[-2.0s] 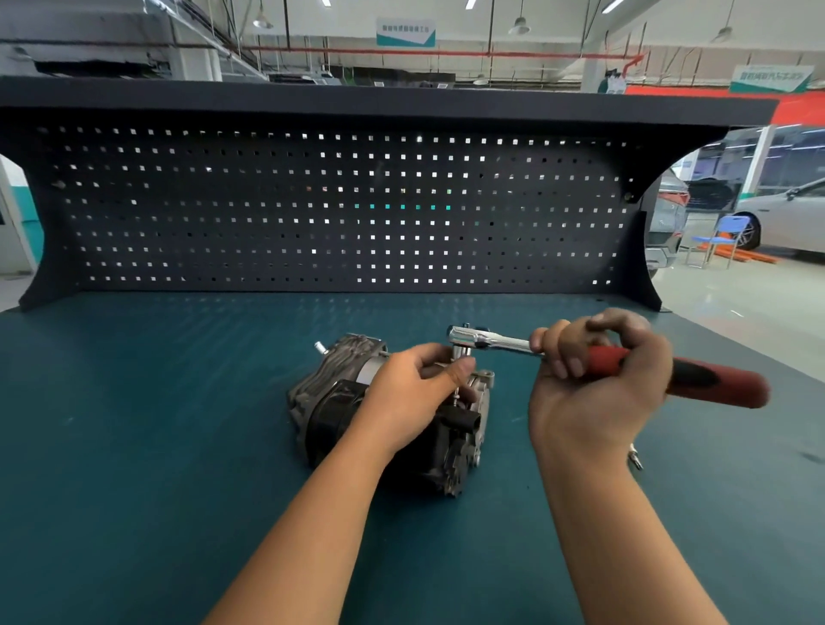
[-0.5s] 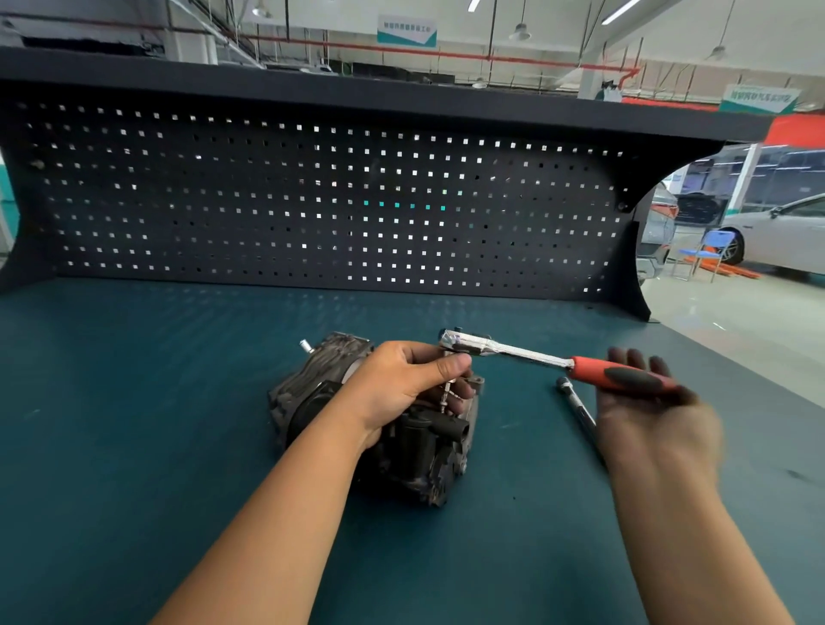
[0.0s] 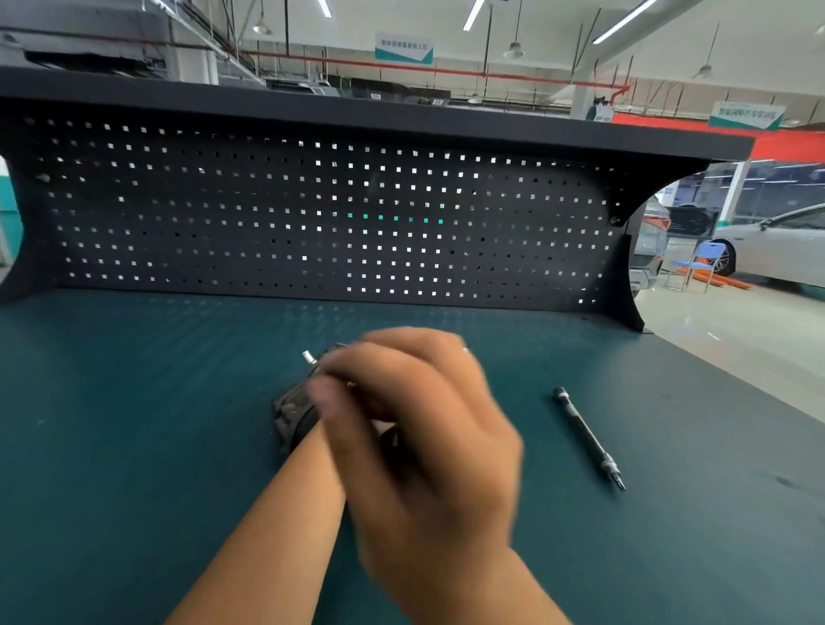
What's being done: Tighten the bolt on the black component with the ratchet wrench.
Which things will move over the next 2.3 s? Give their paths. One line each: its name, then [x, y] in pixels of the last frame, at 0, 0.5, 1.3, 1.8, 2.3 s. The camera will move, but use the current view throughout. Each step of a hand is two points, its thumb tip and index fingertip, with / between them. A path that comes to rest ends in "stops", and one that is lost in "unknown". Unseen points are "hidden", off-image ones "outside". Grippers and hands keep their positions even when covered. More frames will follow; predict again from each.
ratchet wrench with red and black handle: [548, 373] [509, 370] [570, 379] [570, 368] [569, 356]

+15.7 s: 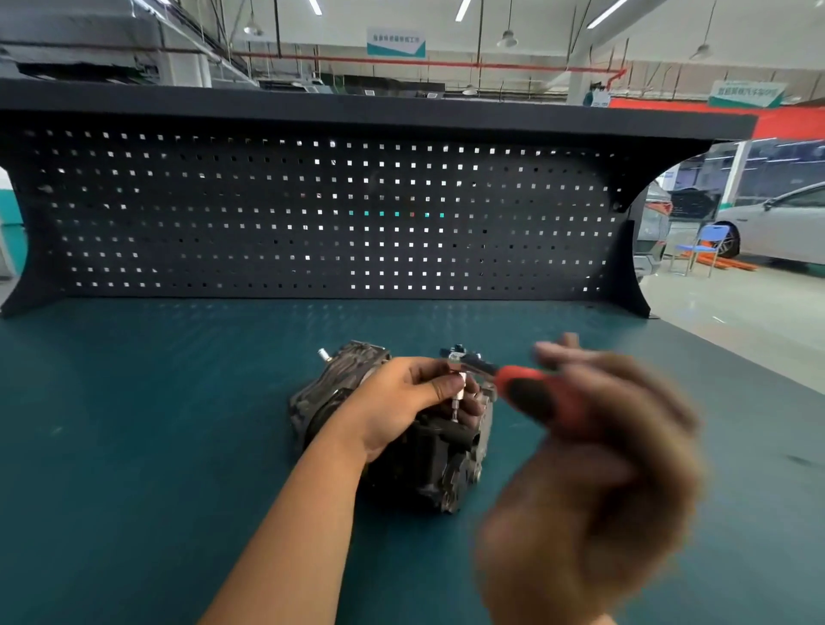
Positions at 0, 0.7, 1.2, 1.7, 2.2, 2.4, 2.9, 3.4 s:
ratchet wrench with red and black handle: [505, 381] [510, 364] [529, 374] [573, 396] [595, 449] [643, 422] [576, 423] [553, 425]
black and gray metal compressor assembly: [393, 427] [394, 426] [397, 428] [403, 428] [408, 428] [407, 420] [401, 408] [394, 402]
left hand: [467, 383]/[481, 391] [459, 378]/[471, 394] [458, 382]/[467, 383] [448, 380]/[462, 389] [429, 361]/[437, 383] [477, 446]/[405, 389] [394, 442]/[372, 372] [365, 425]/[337, 364]
right hand: [555, 364]/[529, 356] [539, 349]/[534, 353] unknown

